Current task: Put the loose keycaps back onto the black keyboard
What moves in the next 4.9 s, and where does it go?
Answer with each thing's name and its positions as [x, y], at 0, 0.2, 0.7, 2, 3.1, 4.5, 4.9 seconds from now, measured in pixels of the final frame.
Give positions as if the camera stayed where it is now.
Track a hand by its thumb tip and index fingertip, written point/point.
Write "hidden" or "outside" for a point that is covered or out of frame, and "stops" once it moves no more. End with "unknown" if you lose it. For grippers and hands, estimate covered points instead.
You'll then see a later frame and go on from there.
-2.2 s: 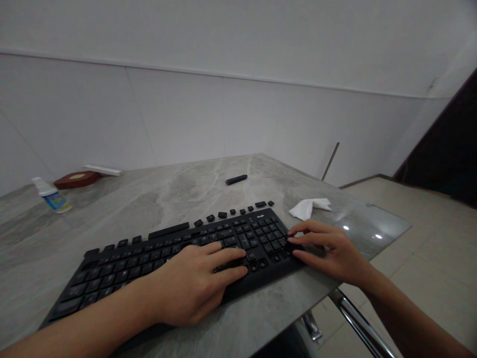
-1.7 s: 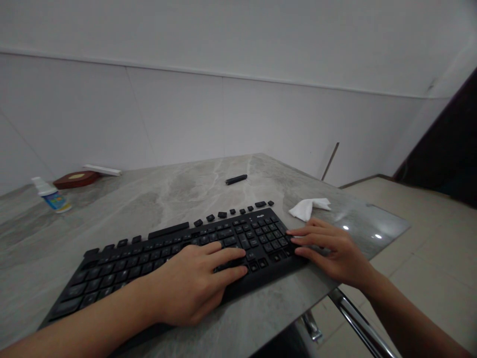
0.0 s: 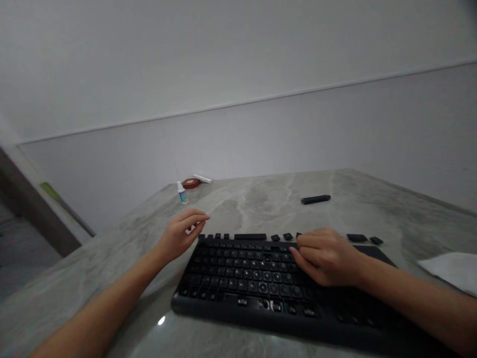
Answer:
left hand: [203, 223]/[210, 221] [191, 223]/[193, 225] [197, 240]/[203, 239] [184, 300]/[175, 301] [186, 301]/[184, 295] [185, 301]/[182, 290] [182, 292]/[181, 287]

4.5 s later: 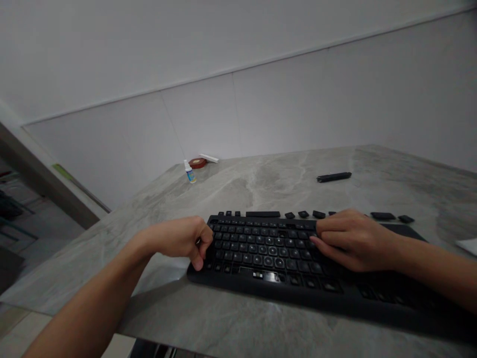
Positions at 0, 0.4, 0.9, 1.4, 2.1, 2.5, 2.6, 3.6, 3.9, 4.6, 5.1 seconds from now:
small black keycap: [221, 214] [221, 214] [221, 214] [221, 214] [210, 212] [208, 250] [207, 261] stops
left hand: [200, 271]/[197, 262] [197, 263]/[196, 259] [199, 262]/[196, 256] [211, 210]/[222, 215] [210, 213]/[211, 215] [209, 255]/[212, 253] [210, 267]/[211, 267] [210, 269]/[198, 275] stops

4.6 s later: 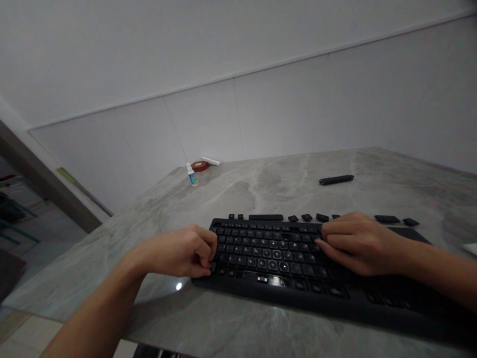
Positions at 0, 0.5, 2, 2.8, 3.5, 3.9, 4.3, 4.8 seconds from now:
left hand: [210, 271]/[200, 279] [212, 272]/[202, 280] [217, 275]/[210, 283] [213, 270]/[213, 276] [212, 270]/[217, 277] [211, 271]/[216, 277] [211, 270]/[210, 280] [206, 272]/[212, 276]

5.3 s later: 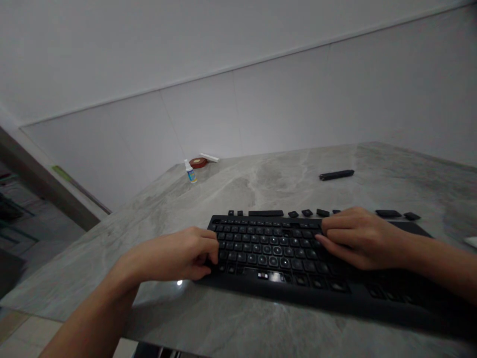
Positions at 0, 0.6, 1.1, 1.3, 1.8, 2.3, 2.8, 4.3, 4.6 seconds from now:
small black keycap: [231, 213] [231, 213] [231, 213] [231, 213] [231, 213] [231, 213] [231, 213] [229, 239] [229, 235]
left hand: [203, 267]/[213, 271] [203, 267]/[212, 272] [203, 265]/[212, 269] [212, 266]/[210, 275] [213, 260]/[206, 273] [209, 264]/[211, 254] [221, 206]/[227, 210] [227, 239]/[232, 245] [228, 233]/[227, 237]

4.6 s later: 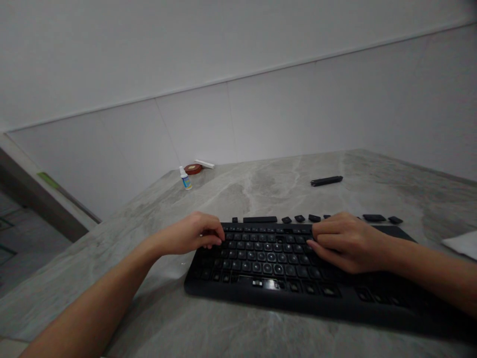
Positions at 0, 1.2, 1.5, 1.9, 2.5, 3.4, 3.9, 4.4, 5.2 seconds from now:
small black keycap: [222, 243] [214, 270] [216, 275] hidden hidden [217, 275] stops
left hand: [222, 240]/[221, 245] [211, 272]/[212, 279] [215, 277]/[208, 285] [213, 277]/[206, 283] unknown

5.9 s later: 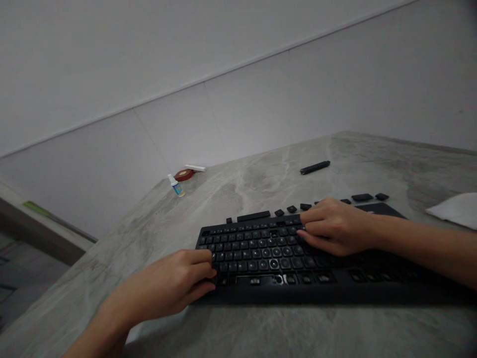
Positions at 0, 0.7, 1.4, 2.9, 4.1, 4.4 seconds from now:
small black keycap: [215, 280] [212, 279] [207, 273] [215, 280] stops
left hand: [210, 282]/[214, 287] [205, 282]/[209, 284] [204, 275]/[206, 271] [211, 281]/[206, 291] [207, 285]/[213, 284] [205, 285]/[211, 287]

